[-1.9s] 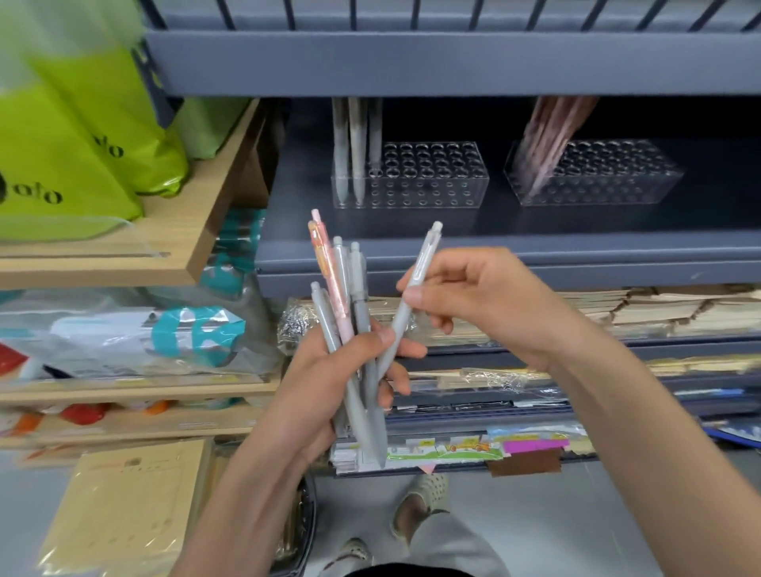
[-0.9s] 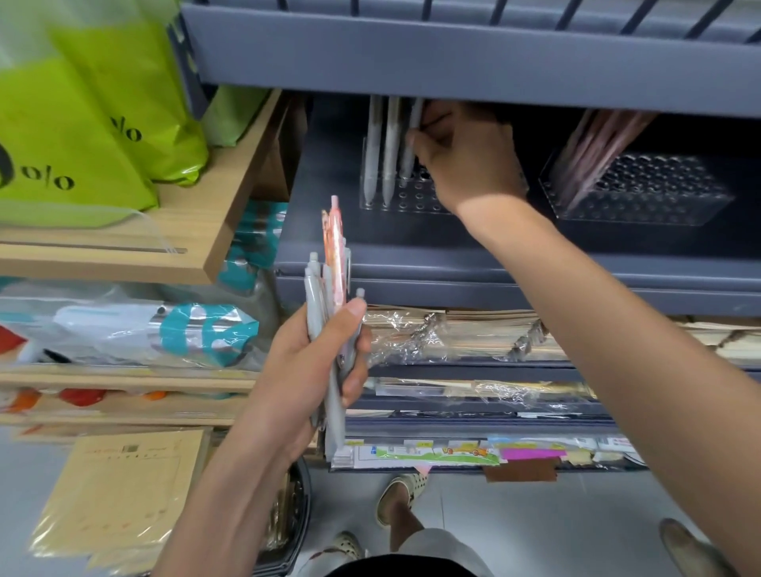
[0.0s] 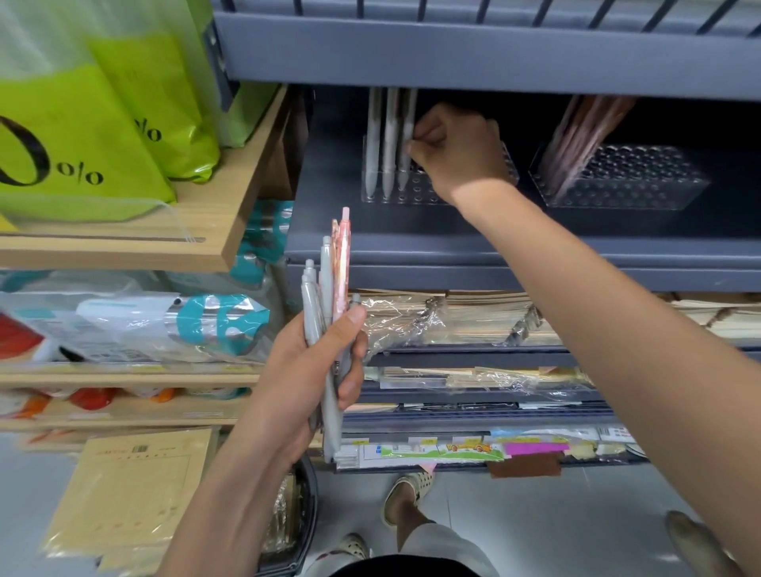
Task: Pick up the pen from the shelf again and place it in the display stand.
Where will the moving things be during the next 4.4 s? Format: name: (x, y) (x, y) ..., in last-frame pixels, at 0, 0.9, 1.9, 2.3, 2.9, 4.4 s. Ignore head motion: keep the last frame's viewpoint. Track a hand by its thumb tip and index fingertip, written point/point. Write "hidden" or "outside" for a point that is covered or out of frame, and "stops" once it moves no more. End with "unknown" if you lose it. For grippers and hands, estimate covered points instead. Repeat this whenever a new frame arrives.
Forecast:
bunch of grey and pink pens: (328, 331) (432, 329) (526, 308) (511, 314) (466, 325) (377, 326)
pink pen: (341, 271) (477, 252) (659, 141) (606, 149) (602, 153) (598, 151)
grey pen: hidden (450, 333) (541, 313) (526, 322) (480, 329) (427, 289)
left hand: (364, 308)/(357, 323) (462, 294)/(460, 313) (555, 286)/(552, 308) (536, 291)/(539, 304) (480, 306)/(503, 317) (405, 316)/(418, 318)
right hand: (413, 141)/(415, 137) (481, 240)/(476, 247) (661, 138)/(680, 125) (609, 142)/(609, 145) (613, 142)/(614, 135) (430, 266)/(426, 268)

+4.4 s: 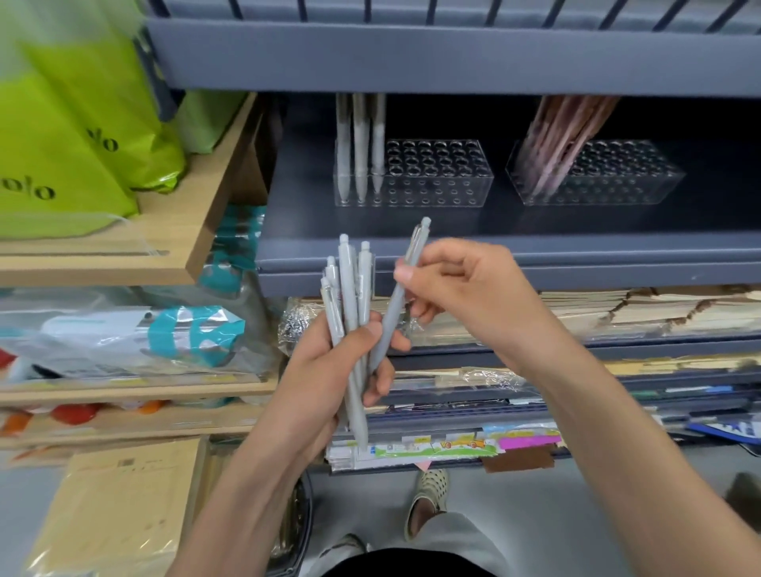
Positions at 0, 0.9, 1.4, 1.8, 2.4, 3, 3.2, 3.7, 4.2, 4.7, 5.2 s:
bunch of grey and pink pens: (350, 335) (300, 363) (294, 374) (305, 369) (356, 358) (317, 352) (313, 353) (317, 364) (334, 365) (333, 366) (327, 363)
grey pen: (400, 295) (381, 137) (381, 144) stops
grey pen: (364, 312) (312, 341) (308, 356) (321, 343) (409, 282) (436, 115) (405, 120) (392, 127) stops
grey pen: hidden hidden hidden hidden (366, 323) (329, 314) (324, 321) (334, 329) (354, 327) (389, 276) (457, 123)
pink pen: hidden hidden hidden hidden hidden (313, 315) (309, 317) (323, 323) (343, 322) (347, 333) (338, 336)
left hand: (378, 323)/(391, 325) (324, 344)/(323, 342) (319, 356)/(325, 354) (331, 345)/(327, 343) (388, 337)/(384, 333) (349, 322)/(328, 335) (335, 326)/(327, 336) (335, 328)/(336, 340) (342, 333)/(357, 346) (356, 329)/(365, 332) (339, 332)/(342, 329)
right hand: (401, 272)/(398, 273) (385, 119)/(394, 100) (386, 142)/(391, 136) (384, 216)/(379, 222) (414, 267)/(405, 269) (459, 126)/(445, 118) (429, 118)/(420, 119) (402, 124)/(409, 105) (368, 283)/(367, 283) (398, 266)/(393, 264) (471, 120)/(473, 117)

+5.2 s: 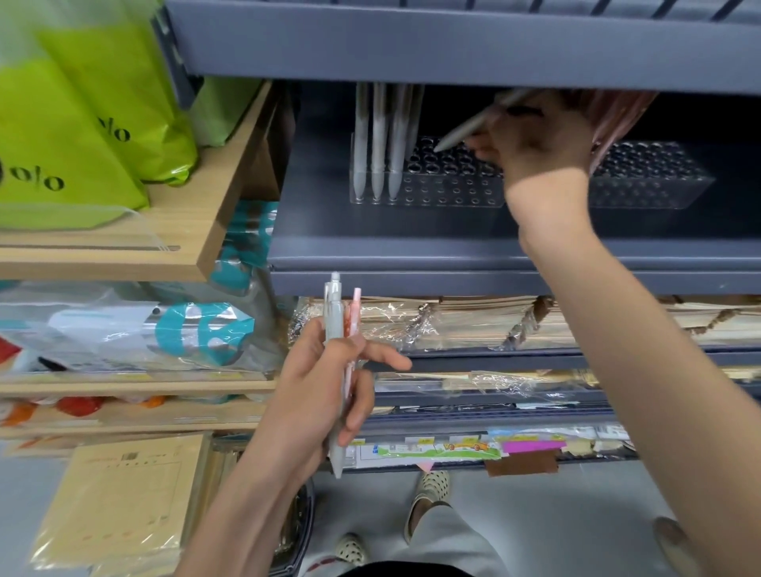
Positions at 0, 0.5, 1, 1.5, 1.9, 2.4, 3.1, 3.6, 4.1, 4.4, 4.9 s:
bunch of grey and pink pens: (340, 366) (342, 375) (341, 375) (348, 374) (371, 375) (482, 347) (559, 349) (565, 352) (548, 351) (540, 346) (521, 339)
grey pen: (482, 119) (422, 123) (418, 126) stops
pink pen: (352, 339) (371, 342) (366, 344) (373, 352) (430, 319) (545, 282) (690, 119) (606, 128) (581, 131) stops
grey pen: hidden hidden hidden hidden (384, 361) (505, 338) (589, 349) (597, 355) (580, 353) (572, 351) (550, 346)
grey pen: hidden hidden hidden hidden (370, 350) (478, 320) (549, 325) (553, 326) (535, 325) (528, 320) (510, 312)
left hand: (353, 334)/(356, 332) (373, 339)/(378, 334) (370, 336)/(370, 339) (377, 331)/(385, 337) (401, 337)/(412, 351) (521, 307)/(516, 319) (552, 307)/(579, 340) (581, 316)/(570, 318) (567, 314)/(554, 324) (558, 307)/(548, 326) (527, 302)/(545, 310)
right hand: (496, 117)/(499, 113) (427, 113)/(431, 110) (422, 114)/(431, 108) (395, 303)/(392, 296) (461, 279)/(458, 267) (532, 298)/(540, 295) (707, 123)/(706, 125) (638, 110)/(619, 106) (601, 122)/(594, 86) (604, 122)/(583, 125) (594, 118)/(590, 110)

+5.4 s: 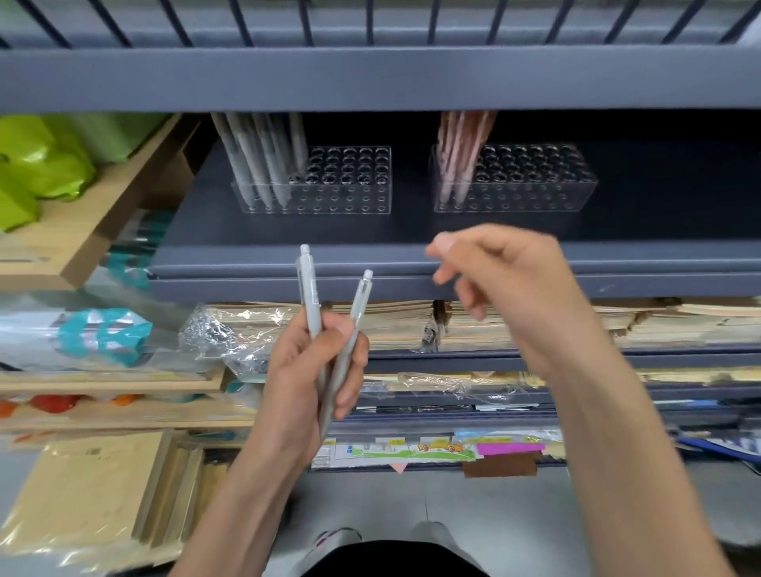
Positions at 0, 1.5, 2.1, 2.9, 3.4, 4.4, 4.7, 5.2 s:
grey pen: (346, 347) (288, 139) (293, 143) (249, 153) (249, 153) hidden hidden hidden
grey pen: (313, 315) (168, 346) (202, 353) (191, 311) (260, 253) (291, 148) (288, 153) (285, 154)
left hand: (351, 322)/(348, 341) (164, 324)/(180, 377) (202, 345)/(232, 361) (180, 340)/(191, 326) (228, 315)/(221, 296) (246, 278)/(235, 244) stops
right hand: (437, 243)/(430, 257) (321, 124)/(303, 119) (295, 127)/(310, 122) (222, 260)/(226, 265) (254, 262)/(251, 254) (290, 132)/(308, 130) (291, 148)/(304, 145) (292, 152)/(298, 152)

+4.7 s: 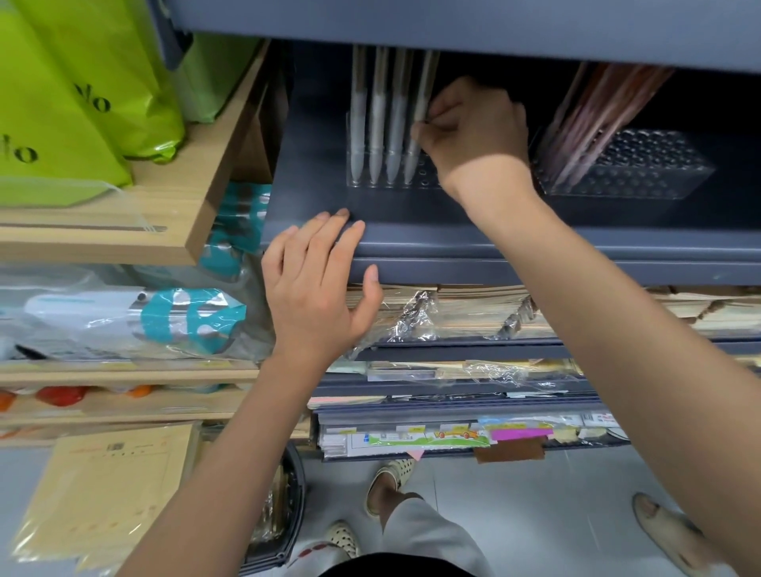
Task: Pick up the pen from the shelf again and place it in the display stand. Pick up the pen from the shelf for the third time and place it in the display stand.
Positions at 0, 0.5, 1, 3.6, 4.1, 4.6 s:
left hand: (363, 258)/(350, 219) (363, 259)/(351, 221) (341, 240)/(353, 209) unknown
right hand: (419, 116)/(429, 114) (419, 121)/(429, 120) (511, 141)/(498, 135) outside outside outside

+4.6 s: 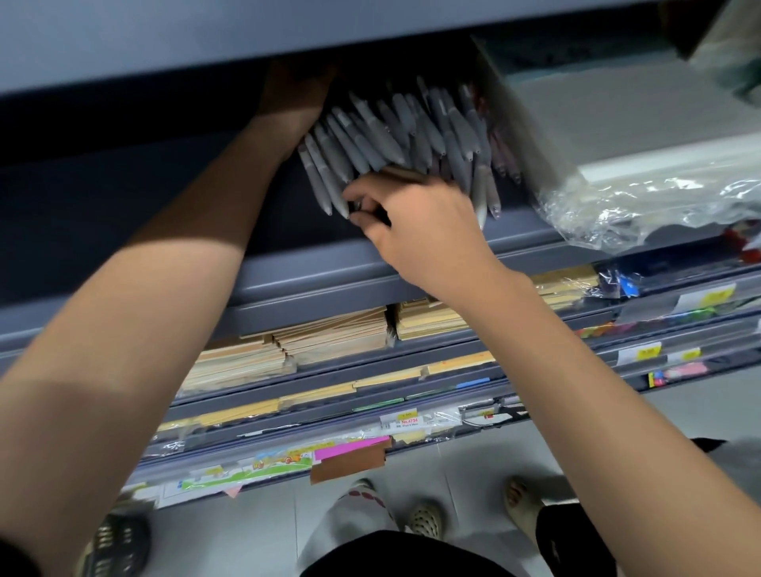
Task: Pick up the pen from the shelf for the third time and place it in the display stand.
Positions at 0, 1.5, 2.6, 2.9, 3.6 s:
handful of grey and pink pens: (339, 157) (339, 157) (339, 163) (335, 166) (333, 173)
left hand: (337, 53)/(329, 49) (338, 67)/(341, 85) (352, 73)/(352, 93) (384, 119)/(358, 165) (378, 190)/(350, 202)
right hand: (354, 209)/(349, 195) (389, 200)/(380, 144) (401, 190)/(393, 174) (403, 173)/(404, 162) (440, 160)/(424, 146)

